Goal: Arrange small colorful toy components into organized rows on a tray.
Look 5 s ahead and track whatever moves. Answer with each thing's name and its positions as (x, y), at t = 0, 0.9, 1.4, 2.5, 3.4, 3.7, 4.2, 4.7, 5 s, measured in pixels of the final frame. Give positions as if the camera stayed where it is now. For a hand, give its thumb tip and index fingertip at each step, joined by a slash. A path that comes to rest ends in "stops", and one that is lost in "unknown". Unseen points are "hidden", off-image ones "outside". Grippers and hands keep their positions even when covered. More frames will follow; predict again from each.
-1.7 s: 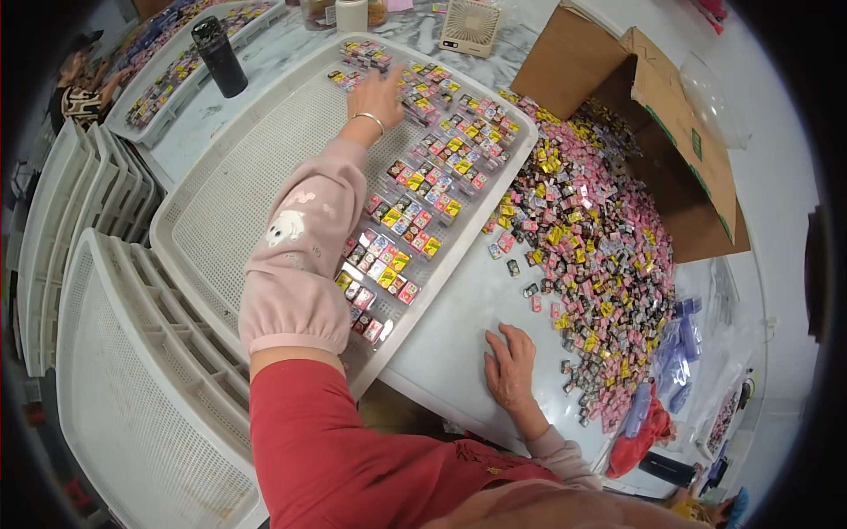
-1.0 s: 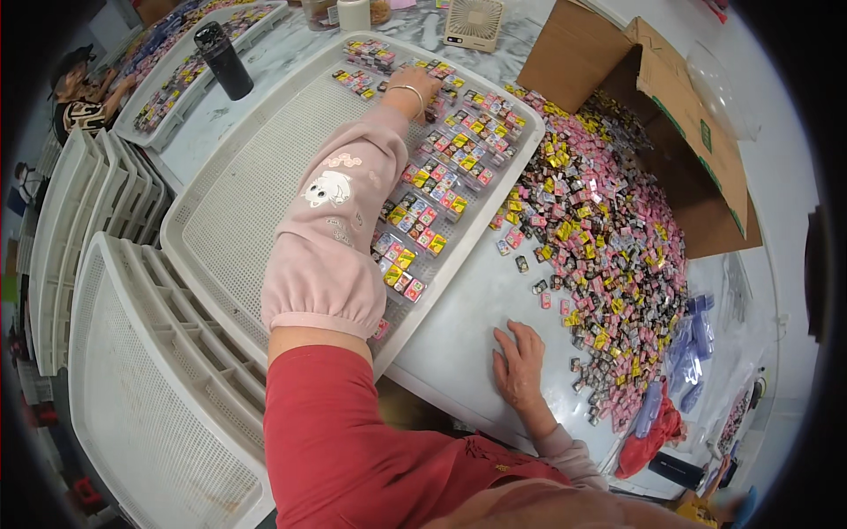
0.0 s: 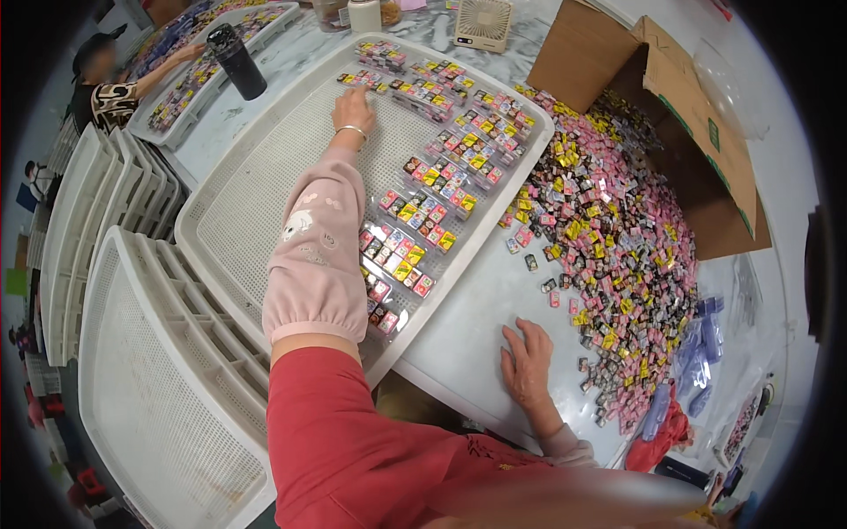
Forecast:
clear plastic blister tray: hidden hidden hidden hidden (660, 394) (658, 394) (672, 416) (543, 393) (550, 404)
black toy piece: hidden hidden hidden hidden (545, 278) (545, 278) (532, 261) (540, 301) (570, 352)
left hand: (371, 109)/(373, 90) (356, 71)/(355, 73) (381, 77)/(382, 83) (517, 353)/(526, 324) (520, 349)/(527, 328) (520, 346)/(527, 328) (535, 256)/(527, 245) (534, 292)/(536, 281) (561, 346)/(565, 317)
right hand: (509, 353)/(509, 329) (503, 351)/(505, 327) (501, 343)/(504, 322) (641, 403)/(646, 402) (656, 402)/(656, 404) (657, 400)/(658, 400) (677, 407)/(677, 406) (541, 383)/(549, 369) (557, 356)/(563, 328)

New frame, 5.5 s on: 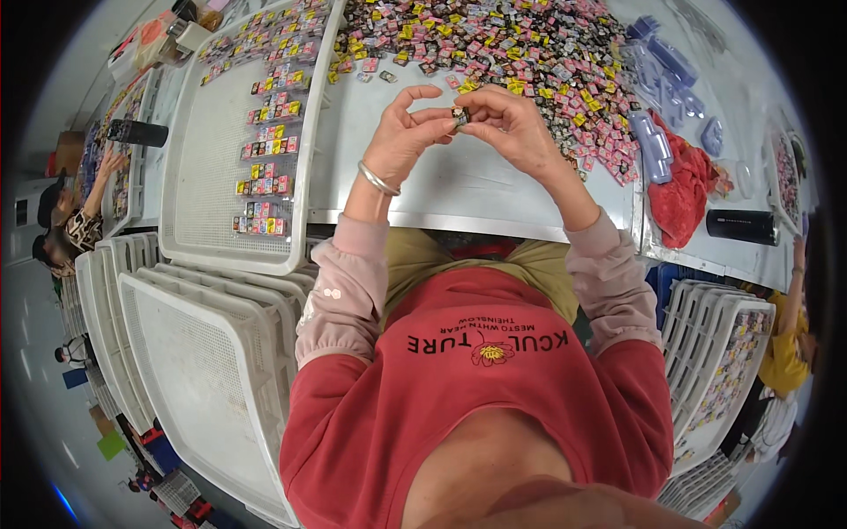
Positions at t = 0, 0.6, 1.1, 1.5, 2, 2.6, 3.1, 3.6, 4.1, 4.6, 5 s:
clear plastic blister tray: (463, 165) (462, 172) (464, 175) (464, 173) (471, 174) (483, 164) (485, 163) (481, 160) (476, 165) (480, 164) (483, 164)
black toy piece: (459, 116) (477, 159) (450, 166) (453, 160) (452, 165) (452, 163) (453, 159) (456, 159) (452, 163) (449, 164) hidden
pink toy piece: hidden hidden hidden hidden hidden hidden (450, 77) (463, 129) (459, 162) stops
yellow toy piece: hidden hidden hidden hidden hidden hidden hidden (469, 85) (469, 85) (467, 88) (471, 106)
left hand: (450, 118)/(438, 93) (432, 168)/(433, 155) (445, 179)/(448, 171) (440, 180)/(451, 162) (450, 176)/(450, 165) (447, 171)/(447, 163) (457, 181)/(459, 167) (455, 181)/(457, 167) (444, 181)/(450, 169) (446, 185)/(449, 170) (449, 186)/(455, 164)
right hand: (466, 129)/(458, 105) (478, 166)/(475, 152) (461, 170)/(459, 166) (465, 171)/(458, 166) (472, 161)/(458, 154) (508, 125)/(496, 116) (456, 81)/(447, 72) (466, 127)/(465, 119) (463, 166)/(460, 165) (463, 94)/(472, 86) (466, 116)/(467, 103)

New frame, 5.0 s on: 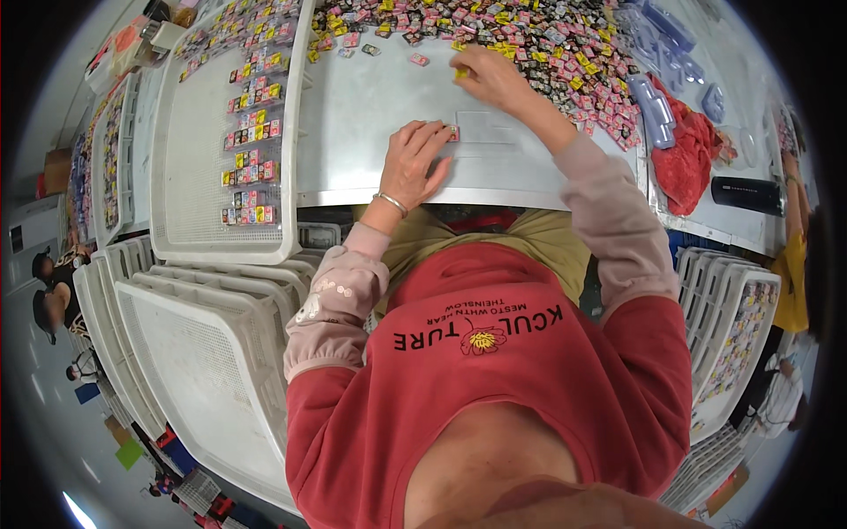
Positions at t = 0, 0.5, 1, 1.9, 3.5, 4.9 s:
clear plastic blister tray: (478, 132) (467, 138) (460, 133) (462, 132) (461, 134) (451, 138)
pink toy piece: (453, 134) hidden hidden (438, 134) (436, 137) hidden
yellow toy piece: (461, 74) (459, 134) (466, 130) (446, 134) stops
gray toy piece: hidden hidden hidden (502, 81) (451, 141) (451, 141)
black toy piece with face print: hidden hidden hidden hidden (482, 118) (455, 141)
left hand: (444, 157)/(447, 134) (448, 166)/(454, 141) (441, 160)/(451, 140) (426, 148)/(434, 126) (444, 148)/(440, 124) (458, 160)/(457, 130)
right hand: (456, 85)/(456, 71) (461, 139)/(453, 130) (572, 73)/(571, 66) (510, 85)/(509, 67) (487, 123)/(483, 109) (532, 114)/(530, 99)

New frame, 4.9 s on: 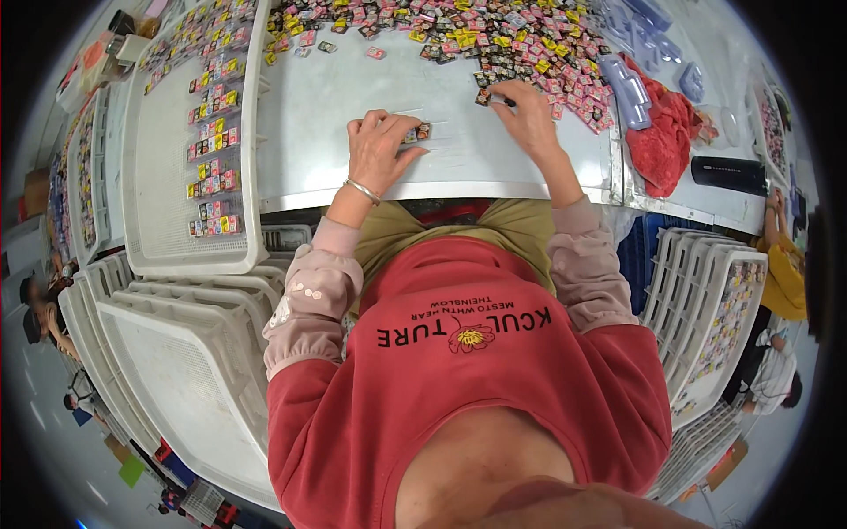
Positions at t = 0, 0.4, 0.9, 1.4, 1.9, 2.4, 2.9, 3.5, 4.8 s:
black toy piece with face print: (510, 102) (492, 97) (486, 112) (476, 115) stops
yellow toy piece: hidden hidden hidden hidden hidden hidden (502, 43) (450, 111) (429, 134)
left hand: (420, 153)/(417, 123) (376, 154)/(357, 123) (405, 153)/(399, 127) (407, 156)/(407, 129) (399, 158)/(401, 132) (413, 171)/(416, 141) (418, 171)/(416, 141) (422, 169)/(419, 141) unknown
right hand: (497, 101)/(494, 85) (488, 104)/(486, 86) (477, 119)/(479, 108) (488, 117)/(477, 103) (525, 97)/(521, 84) (493, 91)/(490, 77) (504, 48)/(499, 38) (439, 117)/(432, 111) (436, 138)/(430, 128)

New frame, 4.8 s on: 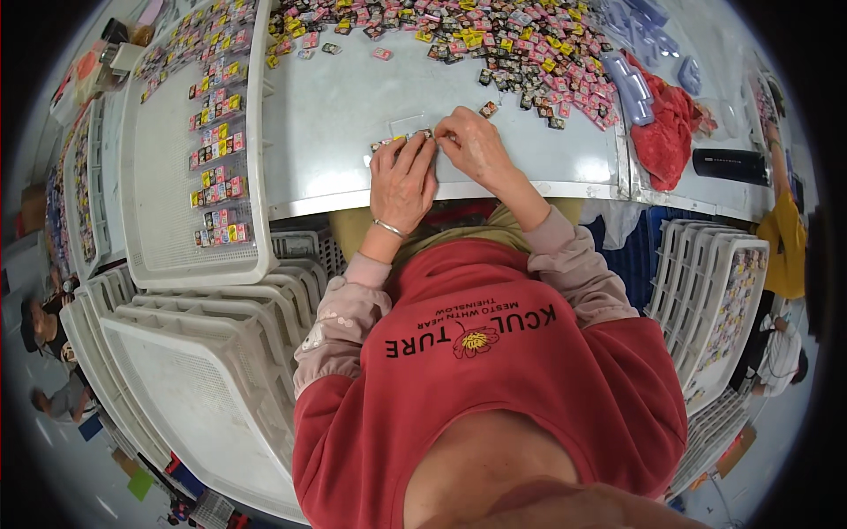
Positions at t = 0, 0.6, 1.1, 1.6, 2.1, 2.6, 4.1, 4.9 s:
black toy piece with face print: (488, 110) (488, 110) (488, 110) (488, 110) (488, 110) (488, 110) (388, 132) (389, 131)
pink toy piece: hidden hidden (545, 77) (445, 121) (443, 132) hidden hidden hidden
right hand: (446, 139)/(439, 128) (442, 136)/(430, 120) (550, 83)/(556, 73) (441, 125)/(443, 115) (451, 139)/(444, 127) (450, 157)/(432, 136) (393, 128)/(389, 126) (401, 125)/(397, 122)

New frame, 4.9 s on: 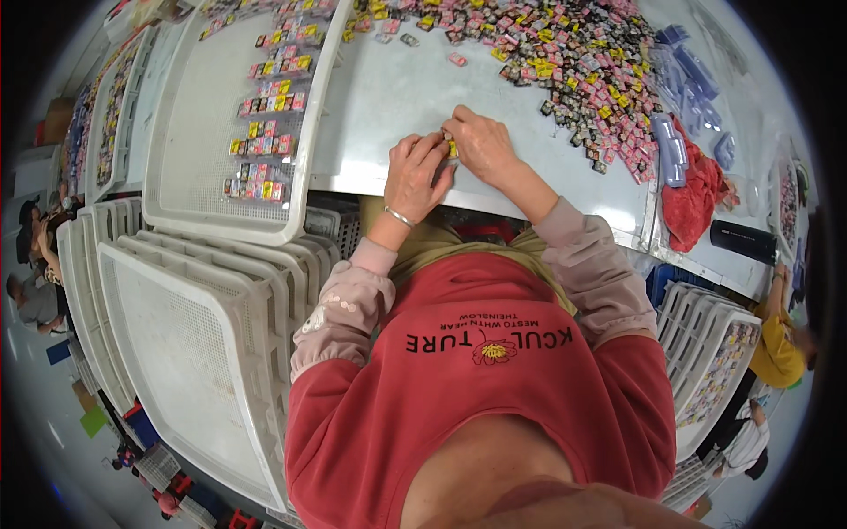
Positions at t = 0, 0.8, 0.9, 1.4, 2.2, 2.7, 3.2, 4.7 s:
clear plastic blister tray: (454, 145) (459, 144) (458, 144) (459, 144) (457, 143) (460, 141) (461, 141) (463, 99)
black toy piece with face print: hidden (473, 145) (473, 145) (473, 145) (473, 145) (473, 145) (473, 145) (474, 106)
black toy piece with face print: (446, 134) (447, 131) (448, 130) (447, 131) (448, 129) hidden hidden (428, 84)
yellow toy piece: hidden (484, 143) (484, 143) (484, 143) (484, 143) (484, 143) (484, 143) (487, 113)
pink toy piece: hidden (496, 143) (496, 143) (496, 143) (496, 143) (496, 143) hidden (499, 118)
pink toy piece: hidden (477, 100) (468, 130) (455, 132) (457, 130) hidden hidden (442, 91)
yellow toy piece: hidden hidden hidden hidden (539, 67) (484, 119) (466, 127) (454, 96)
left hand: (450, 168)/(448, 145) (452, 168)/(450, 142) (451, 167)/(451, 140) (450, 169)/(452, 140) (446, 167)/(446, 138) (454, 163)/(454, 131) (462, 168)/(464, 134) (419, 76)/(425, 74)
right hand: (456, 131)/(453, 128) (468, 105)/(467, 99) (464, 127)/(464, 118) (462, 132)/(459, 129) (534, 72)/(532, 58) (488, 129)/(482, 111) (480, 128)/(471, 119) (492, 85)/(491, 88)

